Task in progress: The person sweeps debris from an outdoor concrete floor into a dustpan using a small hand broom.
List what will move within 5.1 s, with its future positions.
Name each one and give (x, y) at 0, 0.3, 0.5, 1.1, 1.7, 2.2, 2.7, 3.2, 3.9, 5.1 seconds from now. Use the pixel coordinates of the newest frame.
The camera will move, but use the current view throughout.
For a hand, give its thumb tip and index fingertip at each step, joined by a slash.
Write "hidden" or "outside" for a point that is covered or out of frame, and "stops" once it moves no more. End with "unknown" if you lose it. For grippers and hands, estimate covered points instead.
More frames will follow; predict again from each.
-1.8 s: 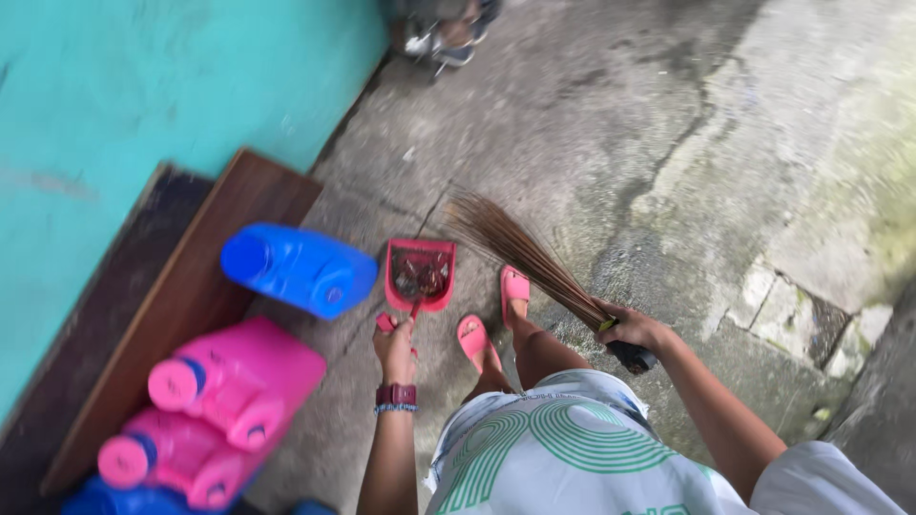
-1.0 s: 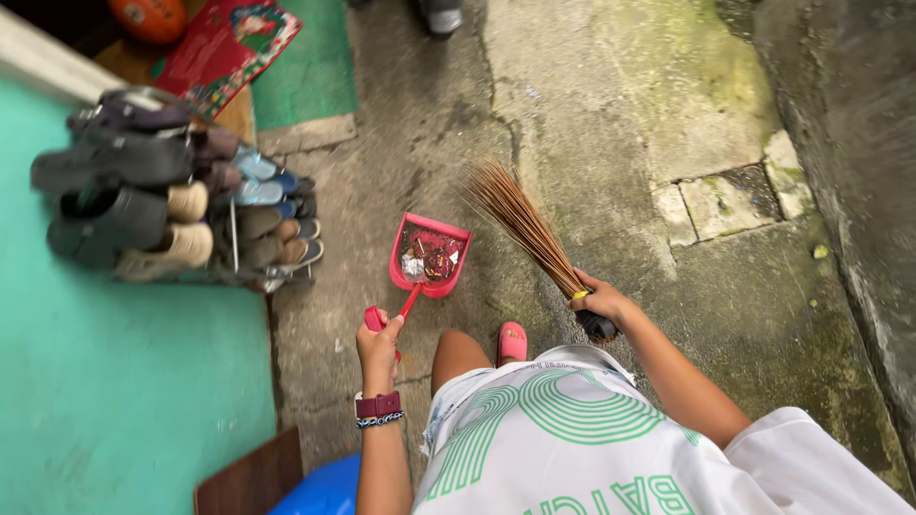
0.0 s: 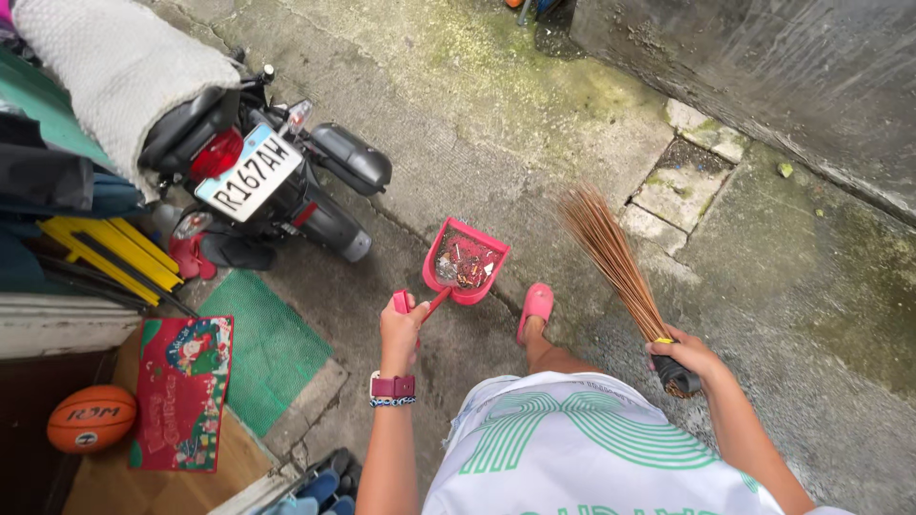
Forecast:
brown stick hand broom: (630, 286) (623, 217) (597, 151) (579, 50) outside outside outside outside outside outside
pink long-handled dustpan: (465, 262) (467, 178) (463, 124) outside outside outside outside outside outside outside
left hand: (426, 303)/(413, 307) (422, 220)/(411, 222) (419, 168)/(408, 170) (410, 4)/(409, 11) outside outside outside outside outside outside
right hand: (646, 347)/(645, 332) (628, 258)/(631, 256) (613, 196)/(614, 186) (584, 88)/(593, 85) outside outside outside outside outside outside

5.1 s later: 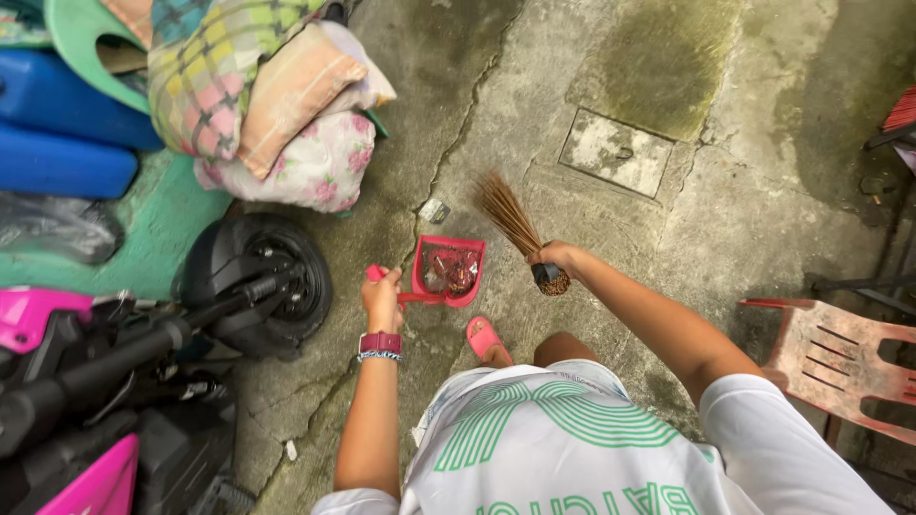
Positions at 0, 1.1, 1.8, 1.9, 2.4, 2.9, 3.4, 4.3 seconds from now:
brown stick hand broom: (521, 232) (513, 135) (547, 178) (533, 161) (506, 214) (501, 165) (518, 185) (473, 224)
pink long-handled dustpan: (448, 270) (453, 229) (440, 237) (440, 235) (436, 242) (436, 246) (437, 263) (433, 335)
small dark square wrapper: (434, 210) (434, 210) (434, 250) (429, 247) (429, 247) (431, 252) (434, 272) (430, 345)
left hand: (398, 264)/(389, 268) (432, 260)/(430, 265) (439, 261)/(434, 265) (439, 261)/(434, 265) (446, 265)/(443, 266) (449, 256)/(445, 260) (455, 263)/(451, 267) (453, 375)/(454, 386)
right hand: (521, 256)/(530, 260) (536, 170)/(533, 155) (604, 165)/(574, 154) (592, 158)/(563, 144) (564, 202)/(535, 196) (541, 185)/(543, 173) (577, 175)/(553, 161) (515, 234)/(504, 226)

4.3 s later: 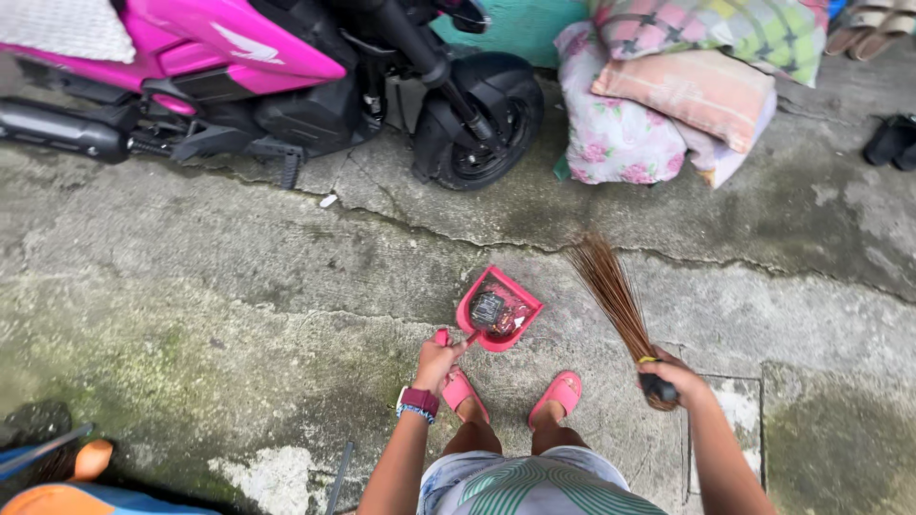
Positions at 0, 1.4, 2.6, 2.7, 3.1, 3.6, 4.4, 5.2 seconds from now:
brown stick hand broom: (624, 315) (382, 242) (320, 215) (317, 218) (253, 226) (327, 210) (271, 226) (292, 234)
pink long-handled dustpan: (498, 308) (248, 273) (184, 260) stops
small dark square wrapper: (487, 308) (235, 281) (175, 268) stops
left hand: (465, 340)/(454, 344) (232, 337)/(221, 351) (192, 294)/(182, 299) stops
right hand: (633, 363)/(631, 347) (441, 282)/(427, 247) (359, 260)/(355, 225) (349, 259)/(350, 231) (297, 259)/(290, 228) (369, 242)/(364, 217) (297, 259)/(294, 229) (330, 285)/(335, 250)

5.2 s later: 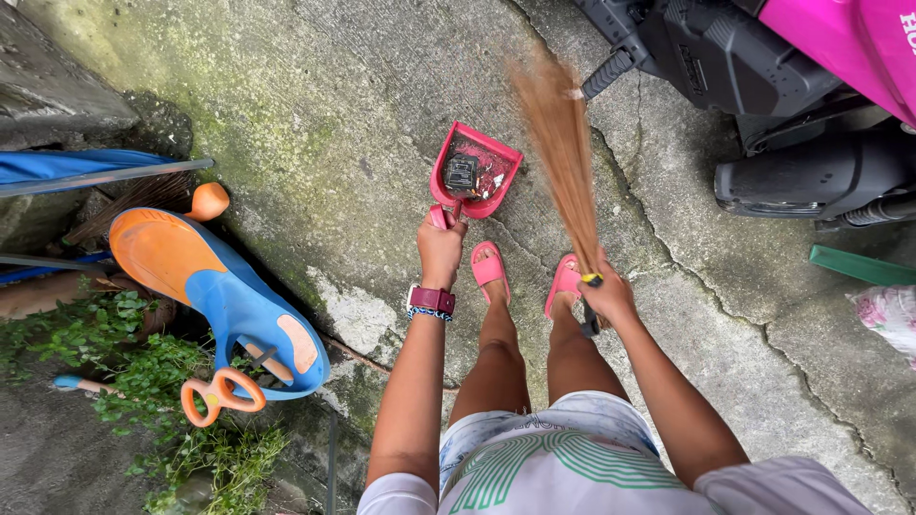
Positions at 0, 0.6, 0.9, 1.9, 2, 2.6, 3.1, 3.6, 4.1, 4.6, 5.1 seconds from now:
brown stick hand broom: (568, 186) (550, 170) (547, 165) (581, 174) (563, 189) (527, 142) (415, 48) (442, 38) (402, 105) (387, 143) (324, 63)
pink long-handled dustpan: (477, 170) (474, 172) (474, 171) (473, 172) (473, 171) (420, 187) (352, 176) (349, 170) (344, 174) (340, 185) (302, 155)
small dark square wrapper: (461, 173) (460, 172) (460, 174) (458, 173) (457, 174) (408, 193) (340, 185) (340, 179) (334, 180) (329, 194) (296, 168)
small white scrap of litter: (574, 94) (574, 94) (574, 94) (470, 149) (472, 150) (419, 163) (351, 160) (352, 154) (348, 157) (323, 148) (297, 138)
left hand: (463, 223)/(453, 227) (464, 223)/(455, 225) (465, 220)/(457, 222) (440, 232)/(437, 240) (450, 232)/(451, 238) (345, 273)/(349, 284) (267, 197)/(269, 201) (254, 198)/(253, 207) (257, 198)/(261, 201) (263, 201)/(264, 207) (233, 198)/(233, 199)
right hand: (578, 284)/(603, 244) (548, 235)/(567, 201) (551, 235)/(571, 199) (603, 255)/(616, 215) (588, 265)/(595, 225) (590, 227)/(595, 169) (454, 116)/(457, 90) (526, 82)/(510, 37) (487, 116)/(471, 79) (445, 145)/(428, 126) (418, 91)/(394, 59)

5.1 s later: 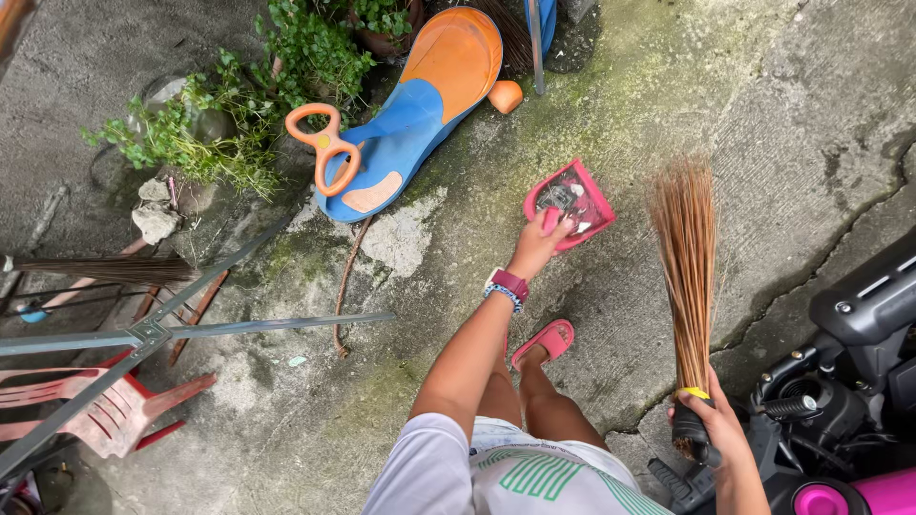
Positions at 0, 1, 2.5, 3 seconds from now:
brown stick hand broom: (688, 300) (677, 347) (505, 265) (544, 316)
pink long-handled dustpan: (568, 205) (556, 189) stops
blue and orange ride-on toy car: (408, 117) (408, 117) (414, 125) (396, 191)
small dark square wrapper: (555, 199) (543, 183) stops
small white scrap of litter: (577, 189) (562, 172) stops
left hand: (570, 225)/(560, 211) (502, 231)/(482, 219) (338, 169)/(327, 168) (356, 110)/(363, 101)
right hand: (680, 394)/(696, 359) (702, 393)/(692, 361) (503, 302)/(518, 268) (550, 359)/(574, 332)

